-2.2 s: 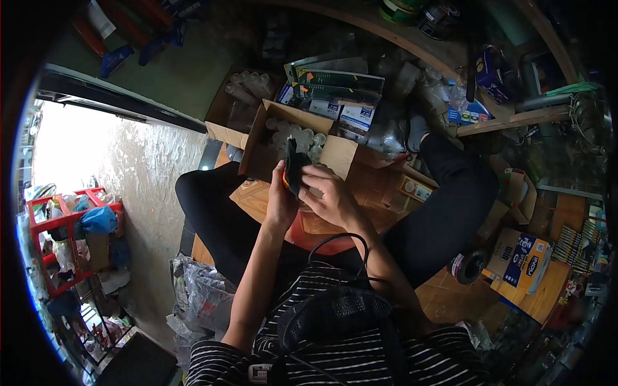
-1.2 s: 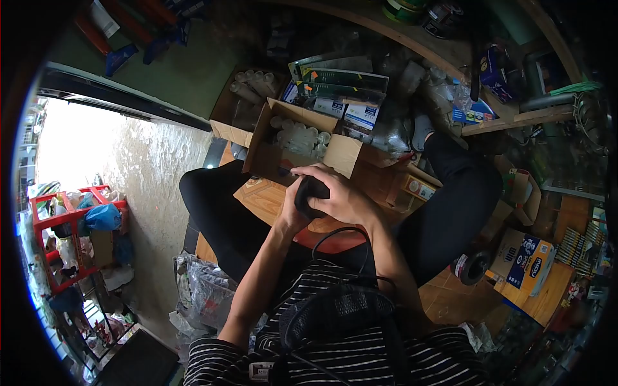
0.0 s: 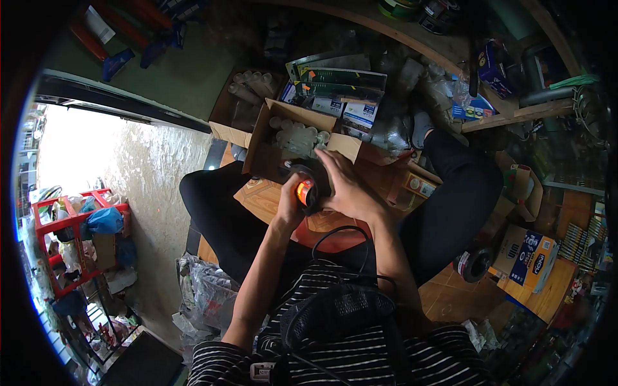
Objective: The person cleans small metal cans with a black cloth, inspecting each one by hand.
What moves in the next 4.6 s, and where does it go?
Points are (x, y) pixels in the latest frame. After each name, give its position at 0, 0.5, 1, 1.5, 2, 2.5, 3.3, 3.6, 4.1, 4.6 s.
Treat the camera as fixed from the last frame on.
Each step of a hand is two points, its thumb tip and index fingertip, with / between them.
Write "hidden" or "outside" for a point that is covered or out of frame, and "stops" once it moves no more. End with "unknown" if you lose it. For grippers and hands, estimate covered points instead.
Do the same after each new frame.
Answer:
black cloth with white patch: (315, 178) (325, 198) (325, 202) (316, 197) (311, 149) (337, 147) (386, 144) (350, 153) (317, 163) (336, 178)
small orange metal can: (306, 191) (305, 191) (305, 191) (302, 173) (300, 151) (319, 152) (358, 155) (350, 154) (338, 152) (327, 150)
left hand: (300, 172)/(316, 174) (306, 172)/(318, 172) (307, 172)/(322, 175) (307, 170)/(325, 170) (285, 148)/(301, 144) (373, 215)/(368, 164) (349, 181)/(323, 126) (318, 154)/(328, 145) (289, 144)/(328, 141) (318, 148)/(316, 124)
right hand: (316, 201)/(319, 148) (323, 191)/(335, 138) (324, 182)/(327, 137) (311, 187)/(319, 137) (310, 165)/(312, 143) (375, 150)/(356, 134) (366, 155)/(369, 137) (325, 179)/(326, 168) (302, 189)/(315, 138) (337, 132)/(326, 131)

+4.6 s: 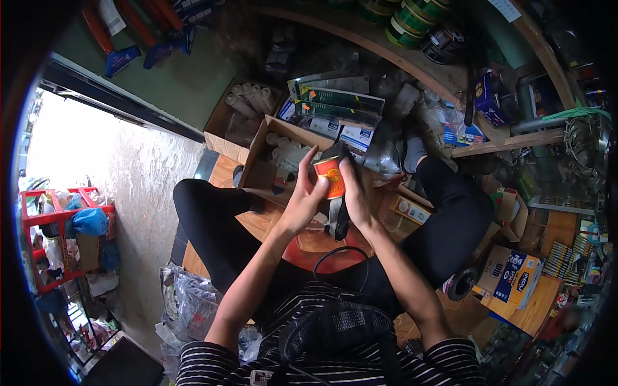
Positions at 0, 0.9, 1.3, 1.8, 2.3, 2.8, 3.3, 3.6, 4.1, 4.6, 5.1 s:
black cloth with white patch: (338, 205) (314, 186) (316, 199) (307, 178) (312, 187) (313, 191) (321, 185) (326, 185) (330, 183) (320, 184) (317, 185)
small orange metal can: (330, 177) (312, 187) (304, 191) (296, 183) (299, 178) (300, 181) (305, 183) (312, 182) hidden hidden hidden
left hand: (322, 174)/(320, 149) (303, 167)/(321, 170) (301, 169)/(316, 165) (286, 160)/(320, 162) (291, 161)/(319, 167) (294, 165)/(312, 171) (299, 163)/(325, 164) (313, 170)/(335, 172) (318, 179)/(326, 168) (322, 182)/(338, 179) (314, 178)/(332, 176)
right hand: (343, 160)/(330, 157) (318, 199)/(316, 159) (331, 191)/(315, 166) (308, 201)/(312, 178) (321, 190)/(319, 181) (319, 195)/(318, 190) (329, 190)/(334, 178) (329, 185)/(333, 170) (331, 182)/(334, 166) (318, 186)/(325, 166) (317, 185)/(338, 150)

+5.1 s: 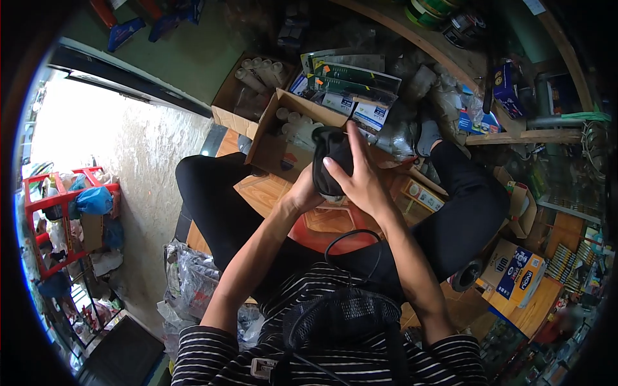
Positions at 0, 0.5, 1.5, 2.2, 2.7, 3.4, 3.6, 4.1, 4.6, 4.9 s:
black cloth with white patch: (330, 160) (350, 145) (326, 159) (328, 164) (315, 157) (334, 166) (332, 173) (337, 189) (330, 188) (331, 183)
left hand: (326, 154)/(345, 152) (326, 146)/(329, 137) (315, 143)/(329, 142) (301, 141)/(338, 136) (289, 138)/(326, 137) (313, 142)/(341, 146) (311, 143)/(334, 150) (325, 145)/(347, 160) (319, 145)/(343, 159) (316, 147)/(340, 157)
right hand: (330, 159)/(354, 124) (351, 143)/(371, 126) (325, 161)/(345, 129) (330, 158)/(335, 130) (322, 177)/(323, 131) (350, 168)/(337, 136) (349, 174)/(334, 147) (342, 176)/(337, 152) (328, 179)/(331, 153) (339, 173)/(331, 148)

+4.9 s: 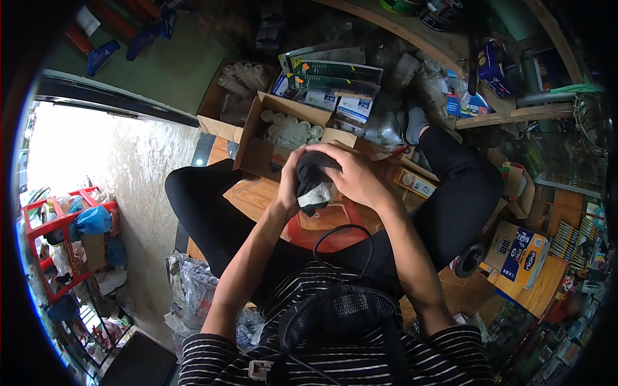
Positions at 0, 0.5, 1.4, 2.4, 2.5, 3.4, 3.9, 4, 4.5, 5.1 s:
black cloth with white patch: (315, 180) (316, 187) (317, 162) (346, 138) (342, 134) (392, 156) (355, 192) (348, 186) (350, 170) (351, 159)
small orange metal can: hidden hidden hidden (330, 158) (325, 154) (282, 167) (326, 188) (316, 183) (320, 175) (333, 176)
left hand: (298, 146)/(323, 153) (306, 148)/(328, 157) (285, 145)/(308, 142) (314, 154)/(322, 138) (330, 160)/(321, 133) (292, 161)/(283, 131) (355, 207)/(332, 124) (347, 191)/(319, 114) (347, 188)/(318, 108) (348, 197)/(334, 115)
right hand: (322, 170)/(311, 145) (321, 176)/(316, 156) (304, 174)/(317, 145) (351, 155)/(349, 115) (357, 144)/(348, 123) (395, 186)/(376, 131) (359, 168)/(351, 145) (336, 190)/(324, 157) (340, 189)/(340, 156) (347, 174)/(349, 156)

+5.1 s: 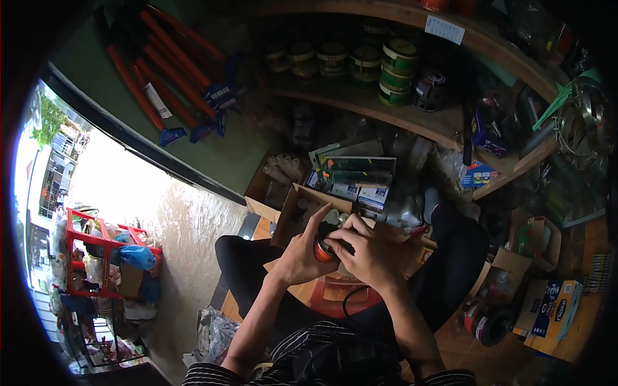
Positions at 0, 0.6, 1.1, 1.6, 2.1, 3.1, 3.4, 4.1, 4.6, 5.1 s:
black cloth with white patch: (334, 235) (342, 248) (346, 260) (349, 241) (362, 236) (376, 249) (379, 252) (345, 226) (381, 201) (291, 217)
small orange metal can: (325, 248) (322, 252) (319, 254) (312, 214) (324, 213) (442, 117) stops
small orange metal can: (435, 4) (435, 4) (435, 4) (435, 4) (435, 4) (435, 4) (435, 4) outside (337, 123) hidden
left hand: (337, 263)/(327, 206) (334, 263)/(332, 209) (337, 265)/(332, 221) (296, 209)/(321, 193) (323, 210)/(331, 194) (453, 127)/(448, 107) (455, 127)/(447, 98) (453, 2)/outside (334, 106)/(333, 98) (308, 209)/(329, 204)
right hand: (331, 246)/(333, 234) (335, 255)/(330, 241) (340, 258)/(337, 252) (337, 239)/(337, 222) (355, 232)/(352, 218) (344, 267)/(340, 250) (340, 253)/(342, 238) (337, 235)/(347, 232) (411, 205)/(405, 194) (306, 234)/(302, 208)

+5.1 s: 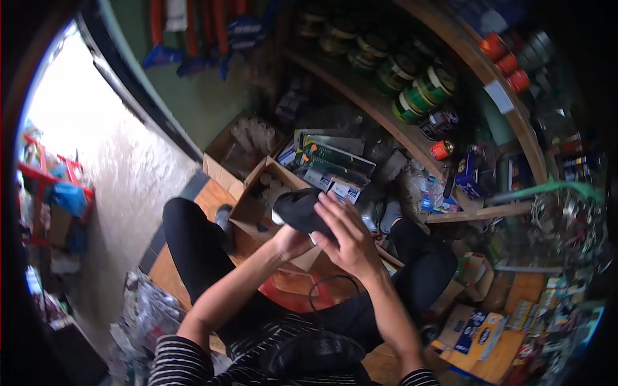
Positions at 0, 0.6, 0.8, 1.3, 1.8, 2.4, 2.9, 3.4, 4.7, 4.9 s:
black cloth with white patch: (301, 211) (285, 204) (292, 207) (286, 212) (305, 237) (306, 233) (308, 235) (309, 237) (300, 234) (305, 221)
left hand: (310, 202)/(331, 202) (288, 197)/(299, 187) (301, 211)/(306, 193) (308, 213)/(309, 196) (317, 243)/(326, 233) (320, 231)/(329, 230) (320, 227)/(328, 230) (320, 226)/(333, 224) (317, 236)/(319, 237) (307, 212)/(314, 220)
right hand: (315, 234)/(320, 204) (307, 228)/(308, 218) (323, 214)/(323, 207) (315, 221)/(325, 226) (313, 257)/(313, 212) (325, 243)/(321, 212) (318, 241)/(312, 214) (313, 252)/(313, 208) (318, 233)/(311, 215) (326, 226)/(325, 194)

